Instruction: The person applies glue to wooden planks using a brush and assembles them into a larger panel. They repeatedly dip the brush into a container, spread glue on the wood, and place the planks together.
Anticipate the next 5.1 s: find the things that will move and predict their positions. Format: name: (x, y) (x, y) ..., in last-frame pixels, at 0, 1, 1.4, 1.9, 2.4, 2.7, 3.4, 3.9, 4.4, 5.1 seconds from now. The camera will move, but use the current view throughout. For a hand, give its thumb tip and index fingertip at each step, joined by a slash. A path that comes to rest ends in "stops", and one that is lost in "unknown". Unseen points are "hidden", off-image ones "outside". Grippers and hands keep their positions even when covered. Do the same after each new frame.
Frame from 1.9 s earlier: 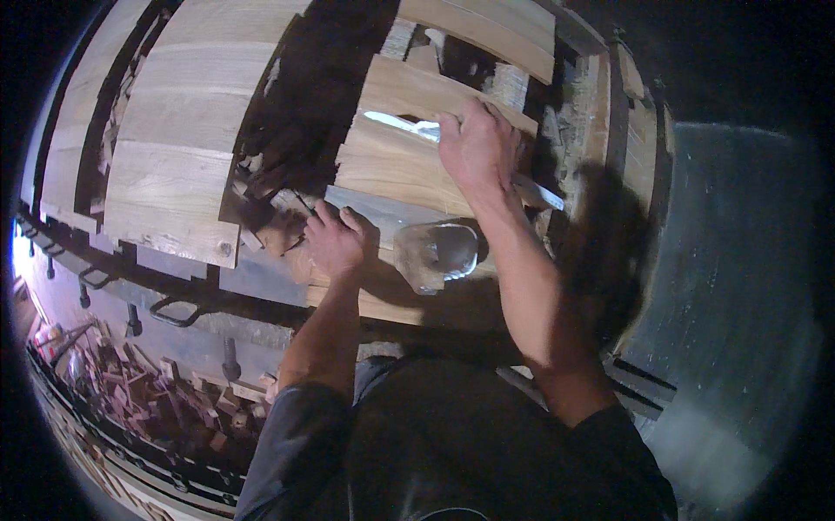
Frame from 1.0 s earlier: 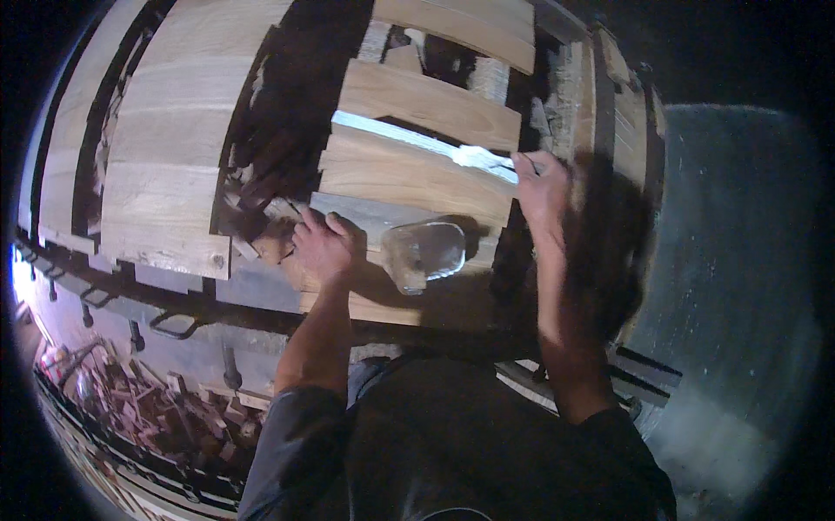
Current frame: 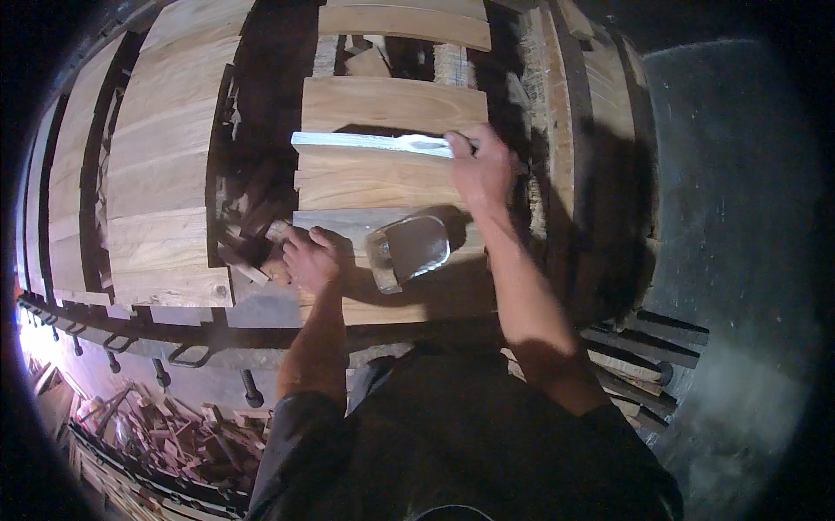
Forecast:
glue brush: (437, 145) (436, 231) (435, 262) stops
wide wooden plank: (398, 148) (406, 138) (406, 62) (405, 58) (405, 57) (407, 61) (406, 52) stops
wide wooden plank: (395, 104) (395, 104) (395, 104) (395, 104) (395, 104) (395, 104) (399, 110) (393, 149) (395, 152) (402, 141)
left hand: (315, 232)/(290, 231) (318, 134)/(299, 122) (324, 62)/(292, 56) (326, 76)/(302, 52) (321, 78)/(302, 52) (323, 72)/(303, 52) (299, 96)/(279, 81) (301, 185)/(295, 155) (293, 183)/(283, 155) (306, 150)/(306, 132)
right hand: (456, 138)/(467, 138) (494, 158)/(500, 155) (486, 77)/(496, 78) (480, 86)/(498, 81) (482, 84)/(498, 78) (479, 84)/(494, 80) (493, 108)/(495, 100) (485, 188)/(487, 164) (492, 183)/(502, 159) (500, 160)/(500, 147)

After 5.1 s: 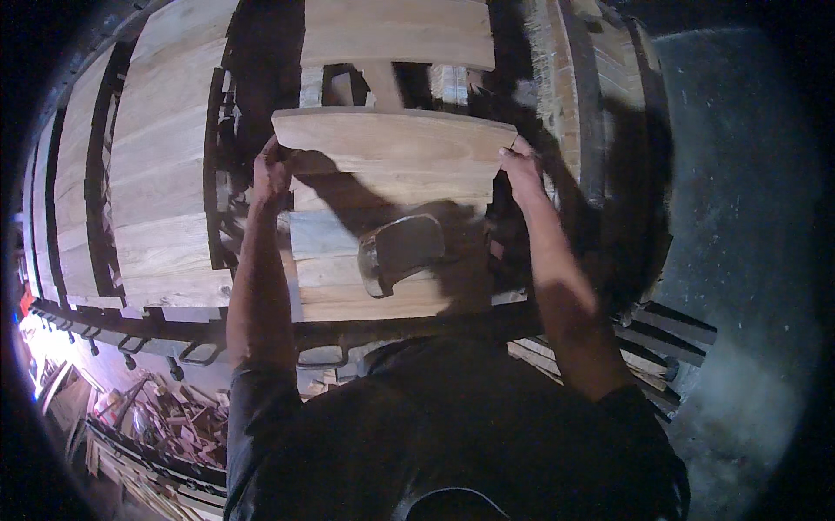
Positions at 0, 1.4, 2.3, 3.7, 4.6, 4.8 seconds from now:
glue brush: (426, 264) (426, 264) (441, 263) (476, 272) (255, 198) (283, 192)
wide wooden plank: (394, 137) (381, 173) (386, 168) stops
left hand: (296, 154)/(295, 134) (257, 205)/(257, 188) (253, 174)/(281, 192) (310, 244)/(289, 249) stops
right hand: (498, 152)/(498, 138) (501, 152)/(496, 140) (466, 247)/(467, 235) (514, 244)/(508, 247) (296, 163)/(295, 152) (326, 157)/(325, 146)

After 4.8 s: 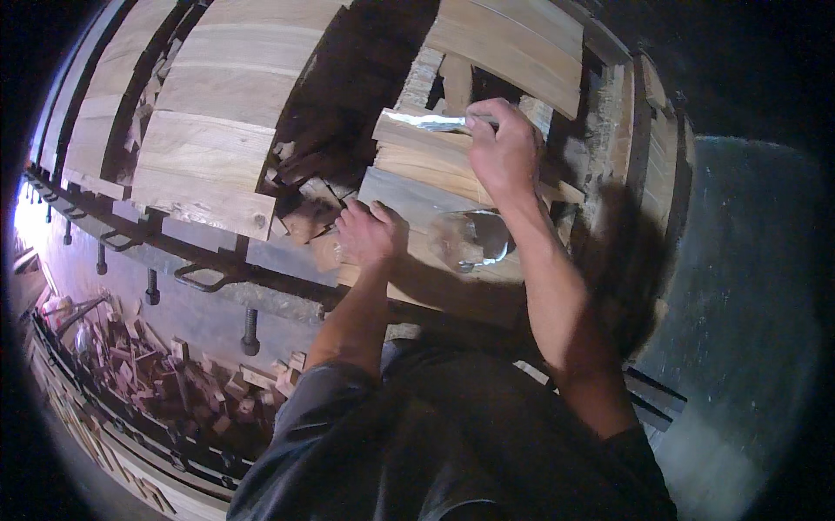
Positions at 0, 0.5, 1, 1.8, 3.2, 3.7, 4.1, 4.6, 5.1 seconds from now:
glue brush: (450, 124) (568, 182) (611, 205) (394, 95) (571, 198) (519, 260) (502, 260) stops
wide wooden plank: (478, 156) (478, 156) (478, 156) (478, 156) (478, 156) (478, 156) (480, 166) (497, 104) (497, 105)
left hand: (376, 206)/(353, 202) (375, 206)/(350, 202) (371, 208)/(345, 201) (378, 207)/(353, 203) (374, 206)/(348, 203) (364, 202)/(335, 189) (395, 142)/(375, 115) (423, 87)/(406, 72) (416, 100)/(409, 72)
right hand: (476, 120)/(477, 112) (585, 186)/(586, 179) (616, 208)/(617, 202) (421, 91)/(428, 86) (594, 202)/(591, 203) (532, 264)/(539, 255) (552, 216)/(563, 207) (555, 145)/(562, 145) (546, 156)/(551, 155)

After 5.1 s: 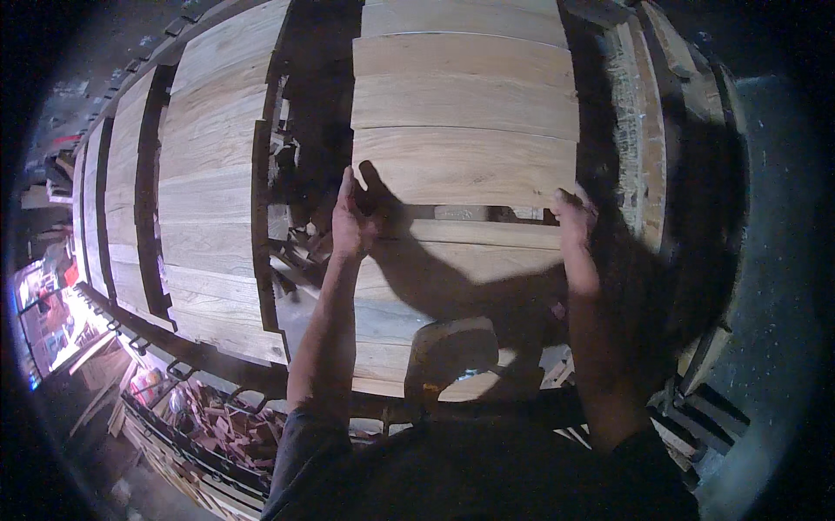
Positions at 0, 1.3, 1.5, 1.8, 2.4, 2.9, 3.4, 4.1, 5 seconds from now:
glue brush: (480, 371) hidden hidden hidden (490, 376) (498, 392) (477, 391) (369, 315) (486, 308)
cut plastic glue jug: (450, 358) (450, 358) (450, 358) (450, 358) (457, 358) (456, 377) (401, 401) (229, 334) (215, 335)
narrow wooden strip: (463, 233) (463, 233) (459, 231) (454, 266) stops
left hand: (369, 201)/(350, 169) (362, 207)/(349, 185) (361, 231)/(353, 211) (352, 276)/(340, 249) (434, 405)/(407, 353) (441, 405)/(422, 383) (402, 430)/(359, 412) (244, 365)/(212, 354) (296, 392)/(272, 381)
right hand: (557, 191)/(566, 184) (567, 203)/(577, 201) (567, 219)/(571, 217) (570, 276)/(571, 259) (504, 371)/(496, 357) (506, 374)/(508, 367) (514, 364)/(510, 363) (404, 294)/(406, 292) (520, 295)/(523, 286)

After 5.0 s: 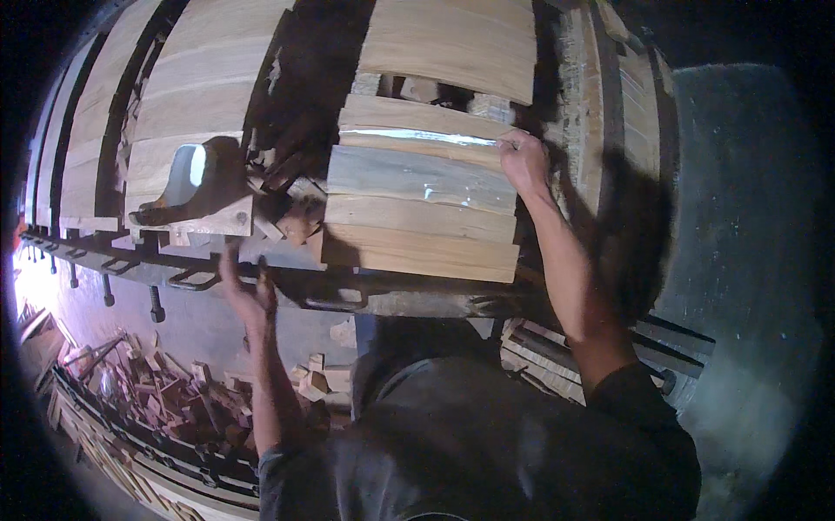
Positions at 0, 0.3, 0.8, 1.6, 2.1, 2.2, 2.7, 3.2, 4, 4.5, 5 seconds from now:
glue brush: (476, 141) (520, 153) (540, 159) (388, 138) (460, 150) (490, 150) (547, 161) (549, 167) (426, 155) (471, 159) (382, 107)
narrow wooden strip: (428, 141) (428, 141) (428, 141) (440, 148) (421, 158) (422, 158) (431, 160) (435, 163) (422, 158) (419, 152) (401, 155)
left hand: (256, 261)/(230, 243) (286, 263)/(272, 246) (341, 169)/(329, 137) (367, 155)/(349, 117) (344, 173)/(313, 136) (338, 177)/(307, 140) (326, 186)/(301, 147) (332, 189)/(298, 152) (337, 179)/(290, 149) (327, 174)/(289, 143) (334, 177)/(304, 150)
right hand: (501, 143)/(501, 140) (541, 158)/(540, 155) (555, 163)/(556, 159) (411, 137)/(414, 134) (488, 156)/(489, 150) (513, 158)/(513, 152) (551, 183)/(553, 169) (560, 177)/(558, 170) (446, 174)/(444, 160) (494, 176)/(495, 164) (418, 119)/(418, 109)

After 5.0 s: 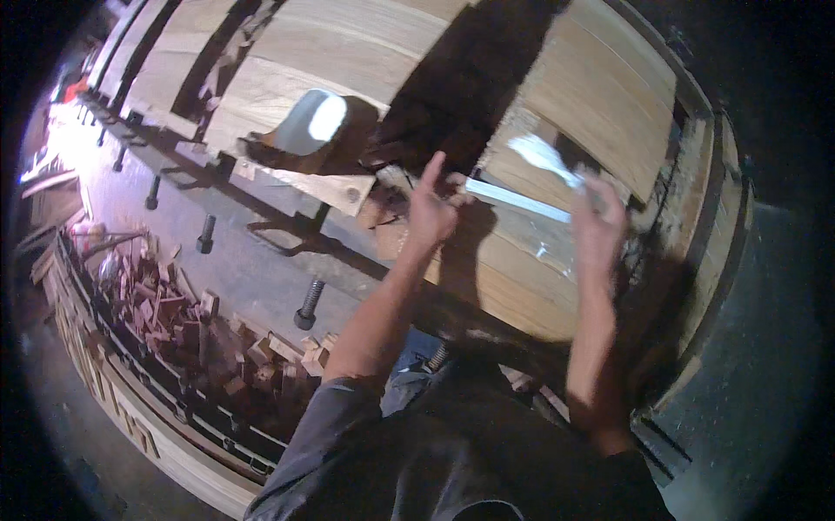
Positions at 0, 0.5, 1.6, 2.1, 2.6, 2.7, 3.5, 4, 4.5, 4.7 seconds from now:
glue brush: (551, 162) (464, 125) hidden hidden hidden hidden hidden hidden (367, 147) (439, 241)
cut plastic glue jug: (300, 130) (300, 130) (300, 130) (300, 130) (300, 130) (300, 130) (300, 130) (300, 130) (313, 169) (371, 257)
narrow wooden strip: (538, 208) (544, 208) (584, 163) (584, 160) stops
tan wooden plank: (548, 186) (548, 186) (548, 186) (548, 186) (548, 186) (558, 197) (541, 255) (535, 248) (538, 260) (538, 260)
left hand: (465, 198)/(443, 157) (465, 191)/(447, 164) (510, 124)/(492, 89) (507, 122)/(497, 88) (510, 119)/(496, 86) (495, 126)/(480, 95) (450, 213)/(458, 179) (309, 171)/(223, 169) (318, 205)/(269, 174) (371, 297)/(315, 248)
right hand: (579, 191)/(581, 180) (472, 132)/(475, 102) (618, 209)/(627, 204) (621, 213)/(633, 208) (627, 213)/(636, 213) (624, 224)/(631, 227) (603, 298)/(613, 285) (626, 299)/(629, 275) (596, 271)/(596, 250) (500, 270)/(484, 241)

